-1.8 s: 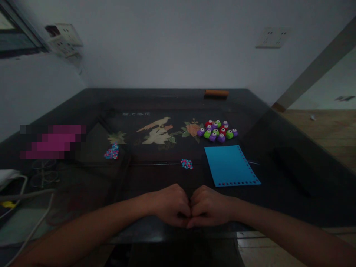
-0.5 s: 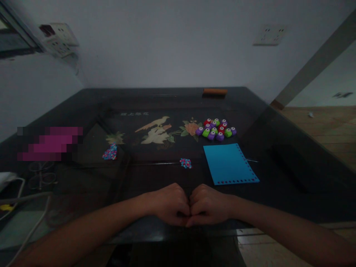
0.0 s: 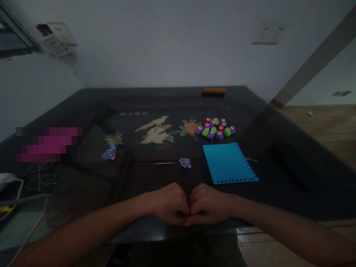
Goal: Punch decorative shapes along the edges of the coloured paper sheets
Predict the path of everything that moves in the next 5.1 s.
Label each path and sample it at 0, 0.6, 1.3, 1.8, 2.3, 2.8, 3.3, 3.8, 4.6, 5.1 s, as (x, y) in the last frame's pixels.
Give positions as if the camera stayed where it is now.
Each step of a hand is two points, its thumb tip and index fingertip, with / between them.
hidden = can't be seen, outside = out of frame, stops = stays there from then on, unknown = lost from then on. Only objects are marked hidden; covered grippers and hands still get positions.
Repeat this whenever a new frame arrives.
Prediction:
stack of blue paper sheets with punched edges: (228, 162) (228, 162) (228, 162) (229, 164) (228, 162) (227, 162) (230, 160) (203, 143) (185, 138) (186, 135)
left hand: (188, 223)/(179, 221) (188, 222)/(179, 221) (188, 221)/(179, 219) (216, 202)/(222, 195) (242, 210)/(236, 176) unknown
right hand: (187, 229)/(194, 222) (187, 228)/(195, 222) (187, 228)/(195, 222) (230, 149)/(233, 154) (227, 142)/(228, 141) (223, 142)/(227, 144) (238, 154)/(233, 148) (220, 137)/(217, 130) (194, 142)/(195, 133) (196, 140)/(195, 137)

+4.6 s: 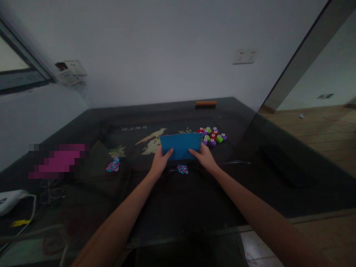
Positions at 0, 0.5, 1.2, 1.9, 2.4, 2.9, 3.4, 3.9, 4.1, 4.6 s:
stack of blue paper sheets with punched edges: (181, 146) (182, 144) (186, 155) (171, 138) stops
left hand: (173, 148)/(171, 142) (174, 147)/(172, 142) (182, 160)/(180, 165) (171, 147)/(166, 156) stops
right hand: (189, 149)/(189, 142) (190, 147)/(190, 144) (195, 156)/(192, 152) (200, 140)/(199, 142) (200, 142)/(201, 143) (197, 143)/(198, 144) (195, 145)/(196, 145) (194, 147)/(196, 148) (193, 148)/(196, 149) (191, 150)/(193, 151)

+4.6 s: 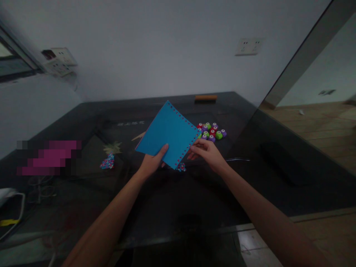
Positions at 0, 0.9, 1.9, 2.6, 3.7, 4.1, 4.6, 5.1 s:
stack of blue paper sheets with punched edges: (170, 135) (170, 135) (171, 135) (172, 136) (181, 149) (174, 142) stops
left hand: (169, 146)/(163, 155) (169, 146)/(163, 156) (170, 146)/(163, 157) (169, 146)/(163, 157) (170, 153)/(173, 153) (170, 145)/(165, 142) (168, 145)/(162, 137) (167, 146)/(162, 137)
right hand: (189, 147)/(191, 148) (186, 151)/(186, 151) (181, 158)/(182, 158) (178, 162)/(179, 163) (190, 147)/(191, 141) (185, 149)/(185, 147) (185, 152)/(185, 147) (186, 152)/(187, 150)

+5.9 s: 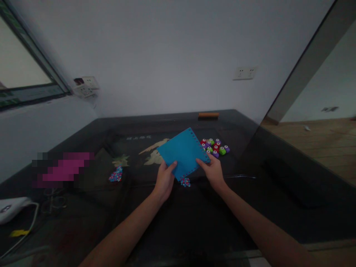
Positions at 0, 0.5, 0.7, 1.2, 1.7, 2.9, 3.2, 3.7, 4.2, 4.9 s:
stack of blue paper sheets with punched edges: (184, 154) (176, 177) (173, 180) (158, 174) (156, 184) stops
left hand: (178, 160)/(175, 154) (165, 165)/(167, 158) (163, 167)/(165, 164) (147, 168)/(148, 165) (144, 166)/(147, 162) (146, 169)/(147, 168) stops
right hand: (196, 159)/(197, 156) (190, 172)/(193, 171) (187, 173)/(189, 170) (176, 163)/(173, 157) (173, 171)/(169, 165) (174, 168)/(170, 168) (175, 167)/(170, 167) (174, 165)/(170, 166) (174, 166)/(170, 167) (175, 167)/(173, 167)

